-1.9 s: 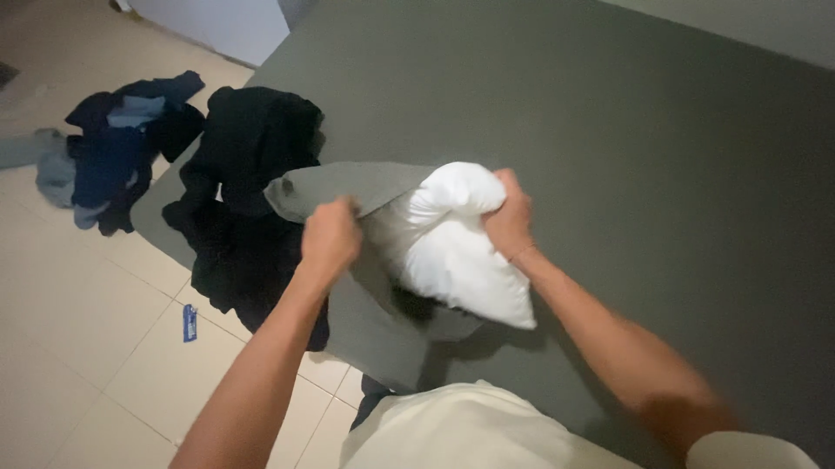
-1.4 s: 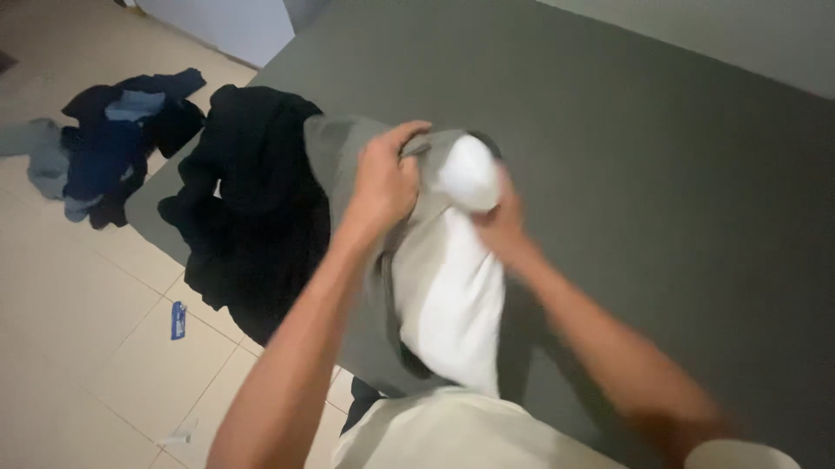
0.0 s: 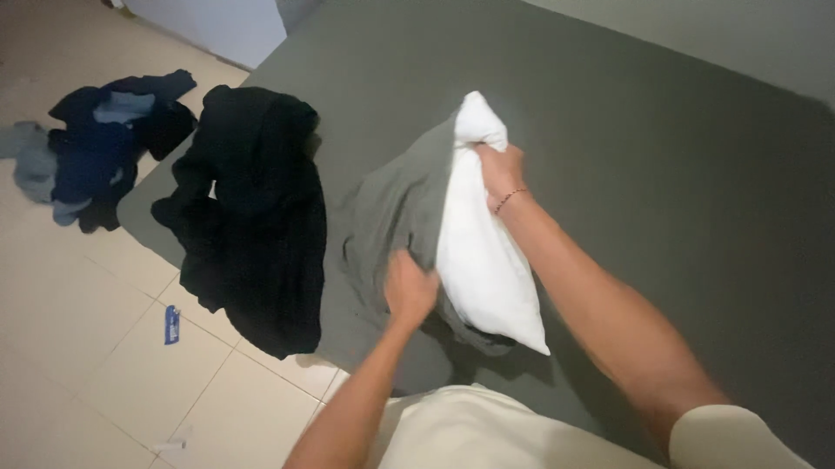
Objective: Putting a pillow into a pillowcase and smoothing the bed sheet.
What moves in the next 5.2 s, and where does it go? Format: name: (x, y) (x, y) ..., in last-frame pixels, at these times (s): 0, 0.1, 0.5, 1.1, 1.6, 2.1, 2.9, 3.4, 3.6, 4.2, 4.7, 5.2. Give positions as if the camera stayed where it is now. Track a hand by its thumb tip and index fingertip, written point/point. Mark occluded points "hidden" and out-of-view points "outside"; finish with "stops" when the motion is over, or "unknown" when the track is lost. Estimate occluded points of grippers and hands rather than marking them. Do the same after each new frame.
white pillow: (478, 241) (483, 237) (434, 225) (451, 196) (430, 244) (433, 225) (386, 235) (433, 230) (446, 236) (431, 290) (469, 273) (473, 244)
gray pillowcase: (398, 234) (402, 233) (383, 203) (423, 266) (414, 298) (420, 287) (413, 284) (448, 277) (468, 278) (455, 323) (495, 324) (497, 295)
left hand: (436, 272)/(402, 251) (422, 304)/(406, 299) (394, 196)/(395, 200) (338, 206)/(324, 194) (343, 230)/(363, 241) (336, 251)/(342, 252) (284, 274)/(281, 269) (358, 298)/(331, 283) (365, 303)/(350, 288) (348, 320)/(335, 324) (398, 278)/(386, 271) (371, 244)/(369, 261)
right hand: (475, 146)/(471, 146) (489, 138)/(488, 144) (496, 141)/(498, 148) (544, 146)/(540, 146) (489, 205)/(499, 210) (518, 179)/(526, 172) (599, 189)/(592, 189) (547, 175)/(543, 179) (556, 173)/(550, 179) (512, 233)/(504, 218) (557, 240)/(571, 229) (637, 187)/(633, 187)

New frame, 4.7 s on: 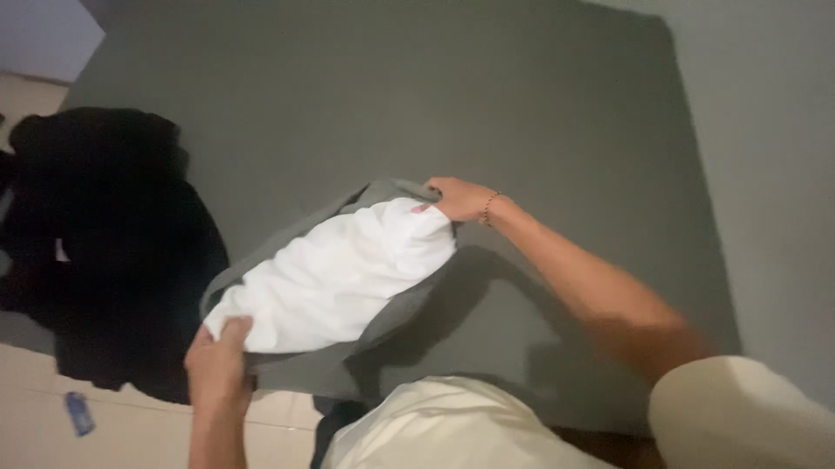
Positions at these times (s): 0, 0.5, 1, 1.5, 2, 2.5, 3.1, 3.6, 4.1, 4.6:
white pillow: (334, 279) (321, 249) (285, 207) (342, 218) (297, 243) (351, 254) (335, 256) (307, 225) hidden hidden
gray pillowcase: (378, 319) (366, 292) (339, 253) (361, 268) (310, 271) (324, 265) (325, 262) (332, 243) (320, 218) (347, 218)
left hand: (247, 320)/(239, 312) (190, 301)/(208, 313) (131, 236)/(146, 242) (172, 209)/(173, 229) (381, 215)/(380, 200) (432, 253)/(430, 248) (396, 207)/(398, 205) (395, 223)/(389, 211) (273, 199)/(273, 211) (289, 236)/(278, 239)
right hand: (412, 210)/(429, 191) (468, 131)/(469, 130) (498, 97)/(488, 100) (516, 131)/(504, 139) (450, 152)/(439, 165) (442, 168)/(435, 184) (439, 223)/(441, 225) (380, 234)/(384, 222) (380, 181)/(390, 191) (447, 154)/(443, 149)

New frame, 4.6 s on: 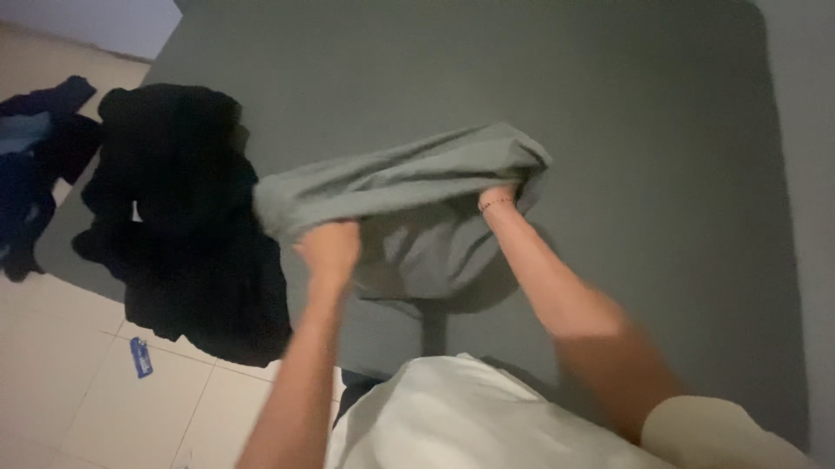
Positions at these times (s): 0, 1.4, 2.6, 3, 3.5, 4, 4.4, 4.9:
gray pillowcase: (404, 208) (424, 237) (411, 230) (420, 228) (424, 234) (388, 214) (387, 206) (395, 207)
left hand: (351, 220)/(339, 222) (396, 240)/(388, 231) (381, 255)/(374, 270) (368, 248)/(354, 254) (359, 259)/(321, 283) (204, 187)/(193, 184) (271, 135)/(254, 125) (314, 300)/(296, 288)
right hand: (507, 153)/(503, 148) (403, 297)/(406, 278) (381, 268)/(382, 248) (506, 265)/(504, 233) (555, 199)/(558, 192) (568, 114)/(581, 127) (471, 144)/(477, 124) (509, 280)/(505, 270)

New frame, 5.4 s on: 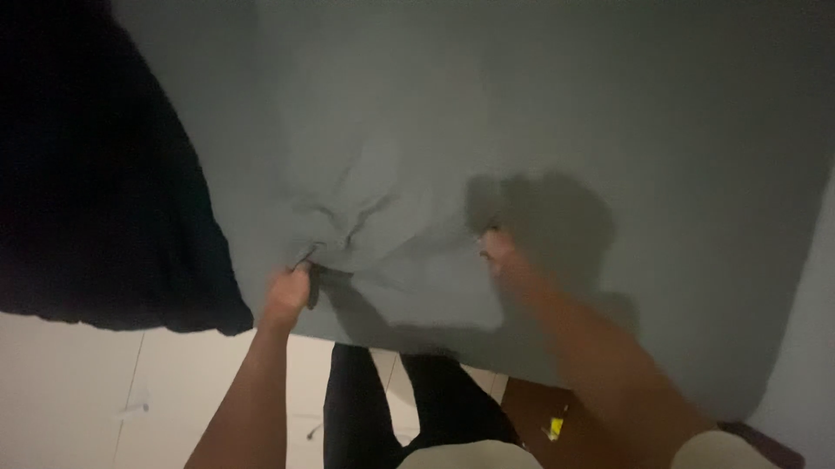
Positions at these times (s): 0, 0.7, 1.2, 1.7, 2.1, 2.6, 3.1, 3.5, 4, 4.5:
gray pillowcase: (385, 156) (389, 108) (411, 224) (393, 226) (439, 230) (487, 185) stops
left hand: (302, 271)/(295, 277) (23, 96)/(80, 79) (233, 50)/(217, 44) (317, 268)/(298, 273) (400, 196)/(364, 189) (407, 180)/(401, 153) (484, 205)/(453, 168) (470, 231)/(443, 192) (468, 253)/(437, 219) (485, 196)/(477, 167)
right hand: (485, 236)/(484, 231) (750, 50)/(734, 3) (517, 67)/(528, 55) (473, 226)/(489, 217) (526, 231)/(547, 240) (484, 298)/(481, 286) (494, 160)/(509, 130) (475, 181)/(489, 154) (470, 216)/(481, 181) (512, 181)/(526, 143)

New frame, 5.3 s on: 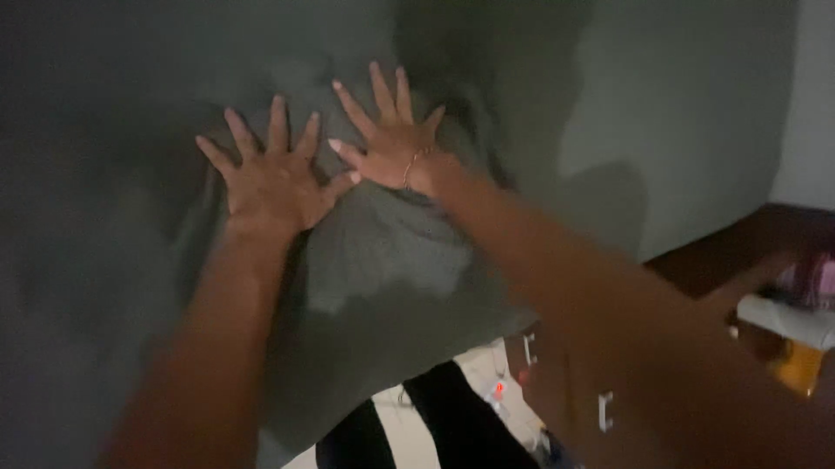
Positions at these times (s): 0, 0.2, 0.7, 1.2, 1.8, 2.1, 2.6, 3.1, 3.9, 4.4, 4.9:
gray pillowcase: (320, 156) (320, 156) (320, 156) (320, 156) (320, 156) (320, 156) (320, 156) (320, 156) (289, 183) (244, 197) (244, 197)
left hand: (356, 176)/(310, 114) (367, 253)/(321, 192) (345, 258)/(292, 183) (356, 223)/(318, 182) (362, 232)/(341, 188) (376, 311)/(347, 273) (364, 299)/(321, 260) (357, 219)/(316, 183) (346, 310)/(301, 275) (321, 268)/(261, 221) (326, 281)/(266, 238)
right hand: (332, 152)/(338, 87) (350, 234)/(351, 167) (353, 224)/(357, 151) (353, 218)/(363, 168) (367, 249)/(379, 204) (369, 292)/(374, 252) (354, 193)/(373, 131) (360, 165)/(379, 110) (350, 276)/(362, 233) (329, 252)/(345, 197) (340, 261)/(348, 207)

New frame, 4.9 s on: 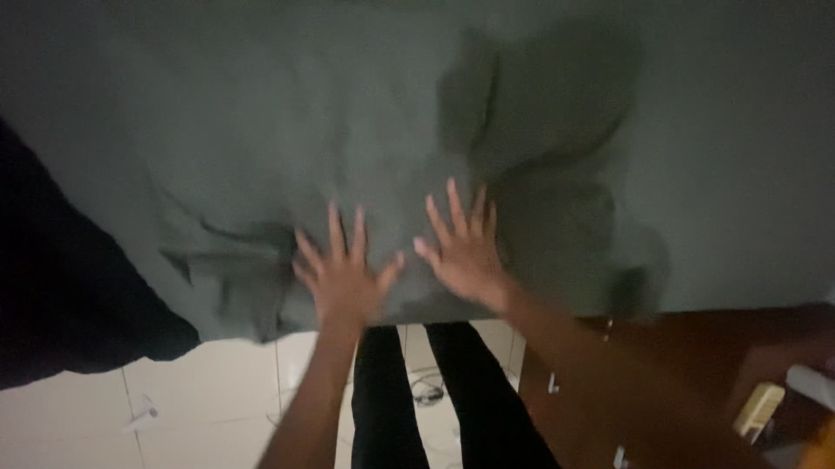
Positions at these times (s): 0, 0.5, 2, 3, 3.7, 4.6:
gray pillowcase: (385, 169) (385, 169) (385, 169) (378, 292) (488, 197) (481, 213)
left hand: (405, 260)/(358, 213) (333, 138)/(289, 102) (322, 221)/(286, 175) (124, 81)/(138, 79) (508, 266)/(488, 220) (454, 192)/(409, 159)
right hand: (418, 246)/(433, 198) (367, 118)/(371, 58) (313, 189)/(322, 130) (358, 229)/(354, 171) (490, 224)/(513, 171) (446, 175)/(453, 135)

